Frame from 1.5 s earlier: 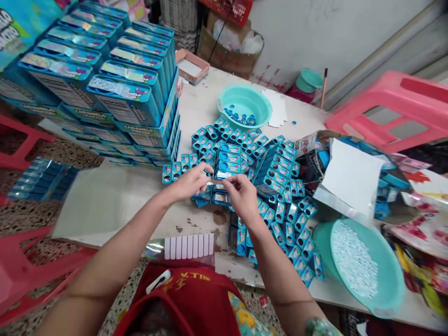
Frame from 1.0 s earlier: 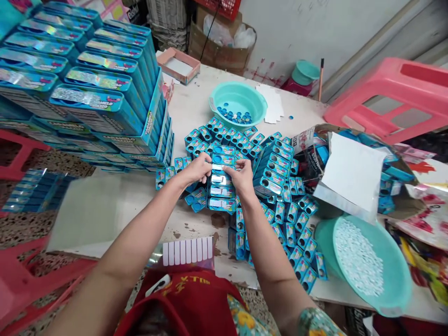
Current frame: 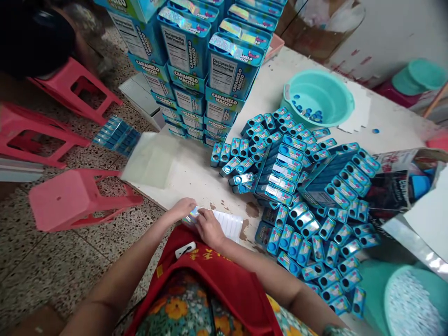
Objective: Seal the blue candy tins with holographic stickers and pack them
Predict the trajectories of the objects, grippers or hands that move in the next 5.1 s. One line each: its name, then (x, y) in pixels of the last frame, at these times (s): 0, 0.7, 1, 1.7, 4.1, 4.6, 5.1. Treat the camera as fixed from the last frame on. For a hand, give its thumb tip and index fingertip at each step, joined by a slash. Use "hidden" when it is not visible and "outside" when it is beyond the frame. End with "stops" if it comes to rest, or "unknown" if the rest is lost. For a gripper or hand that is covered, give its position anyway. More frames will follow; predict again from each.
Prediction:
holographic sticker strip: (195, 214) (277, 166) (296, 145) (298, 149) hidden hidden hidden
display tray of sealed blue candy tins: (283, 173) (283, 173) (283, 173) (283, 173) (284, 174) outside outside
left hand: (195, 205)/(194, 212) (269, 160)/(268, 160) (285, 140)/(286, 141) (201, 200)/(201, 196) (300, 144)/(292, 133) unknown
right hand: (197, 223)/(193, 219) (287, 168)/(287, 170) (300, 147)/(299, 150) (240, 197)/(241, 187) unknown

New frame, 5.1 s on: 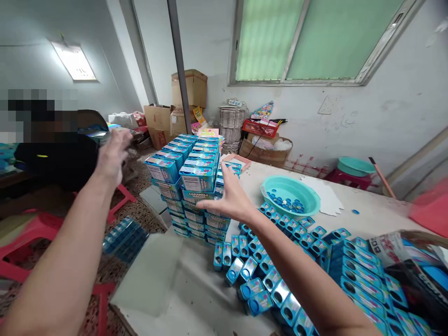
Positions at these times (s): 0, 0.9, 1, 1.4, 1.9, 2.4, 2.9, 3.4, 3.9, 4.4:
display tray of unsealed blue candy tins: (361, 285) (361, 285) (361, 285) (360, 285) (350, 278) (230, 320) (199, 288) (202, 293) stops
right hand: (201, 194)/(218, 161) (270, 258)/(291, 223) (337, 291)/(355, 262) (418, 322)/(382, 297) (367, 294)/(359, 282) outside/(258, 300) (212, 329)/(218, 293) outside outside unknown

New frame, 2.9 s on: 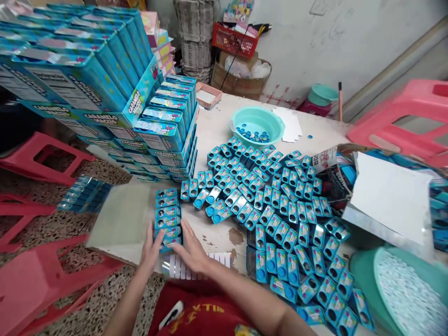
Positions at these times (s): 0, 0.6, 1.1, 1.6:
holographic sticker sheet: (196, 267) (191, 272) (170, 287) hidden
left hand: (163, 229)/(153, 219) (105, 279)/(100, 277) unknown
right hand: (176, 244)/(182, 220) (191, 275)/(191, 253) (179, 283)/(182, 256) unknown

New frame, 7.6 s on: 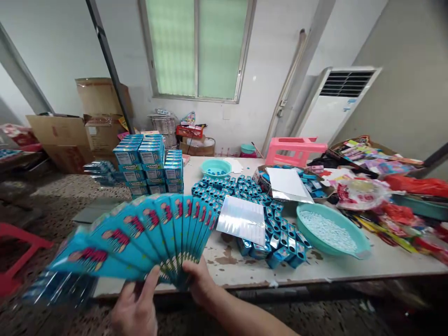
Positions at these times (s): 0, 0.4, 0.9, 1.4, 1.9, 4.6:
fanned stack of blue cardboard trays: (165, 233) (233, 186) (244, 174) (242, 179) stops
blue cardboard tray with white inside: (94, 257) (184, 194) (198, 213) (217, 224) (201, 220) (215, 254)
blue cardboard tray with white inside: (119, 241) (200, 186) (206, 211) (221, 219) (236, 213) (258, 215)
left hand: (163, 265)/(158, 260) (221, 203)/(214, 206) (214, 217)/(211, 225) (221, 229)/(219, 238) (217, 230)/(218, 241) (219, 221)/(214, 205)
right hand: (185, 265)/(183, 240) (248, 201)/(240, 198) (253, 177)/(249, 179) (246, 184)/(248, 181) (237, 210)/(235, 211) (260, 208)/(258, 212)

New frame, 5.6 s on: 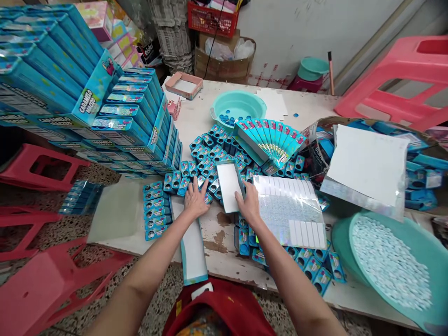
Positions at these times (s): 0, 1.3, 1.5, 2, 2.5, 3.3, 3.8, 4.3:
blue cardboard tray with white inside: (230, 186) (234, 191) (233, 191) (234, 182) (233, 181) (233, 181) (234, 181) (232, 177)
bunch of blue candy tins: (198, 187) (245, 170) (238, 172) (239, 163) stops
bunch of blue candy tins: hidden hidden hidden (188, 184) (187, 192) (240, 237) (235, 203) (250, 184)
left hand: (209, 205)/(208, 182) (243, 179)/(255, 156) (235, 181)/(250, 158) (227, 179)/(235, 160) (192, 197)/(190, 190) (244, 245)/(232, 219) (230, 215)/(223, 183) (243, 197)/(253, 180)
right hand: (238, 193)/(243, 180) (247, 196)/(244, 183) (247, 197)/(246, 182) (236, 182)/(245, 163) (258, 222)/(259, 210) (257, 261)/(250, 255) (246, 209)/(247, 198) (249, 209)/(249, 197)

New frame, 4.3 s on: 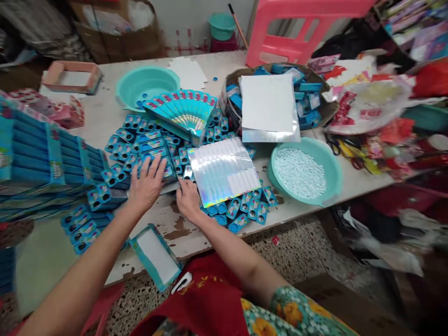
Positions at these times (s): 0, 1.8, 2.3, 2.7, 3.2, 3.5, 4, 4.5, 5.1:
holographic sticker sheet: (223, 171) (223, 171) (223, 171) (223, 171) (223, 174) (223, 173) (229, 183) stops
blue cardboard tray with white inside: (158, 166) (157, 167) (150, 204) (171, 236) (175, 235) stops
bunch of blue candy tins: (150, 144) (152, 147) (143, 179) (164, 217) (162, 214) stops
bunch of blue candy tins: (158, 168) (159, 178) (158, 221) (179, 248) (181, 245) stops
left hand: (166, 182)/(167, 162) (160, 194)/(151, 177) (128, 209)/(132, 194) (153, 242)/(153, 229) (181, 190)/(177, 179) (194, 155)/(189, 148) (189, 165)/(189, 162) (185, 172)/(186, 170) (183, 173)/(187, 173)
right hand: (182, 190)/(180, 178) (178, 172)/(178, 166) (155, 197)/(161, 178) (169, 229)/(172, 214) (225, 176)/(229, 165) (237, 163)/(238, 155) (193, 158)/(194, 162) (190, 161)/(192, 165) (190, 174)/(185, 171)

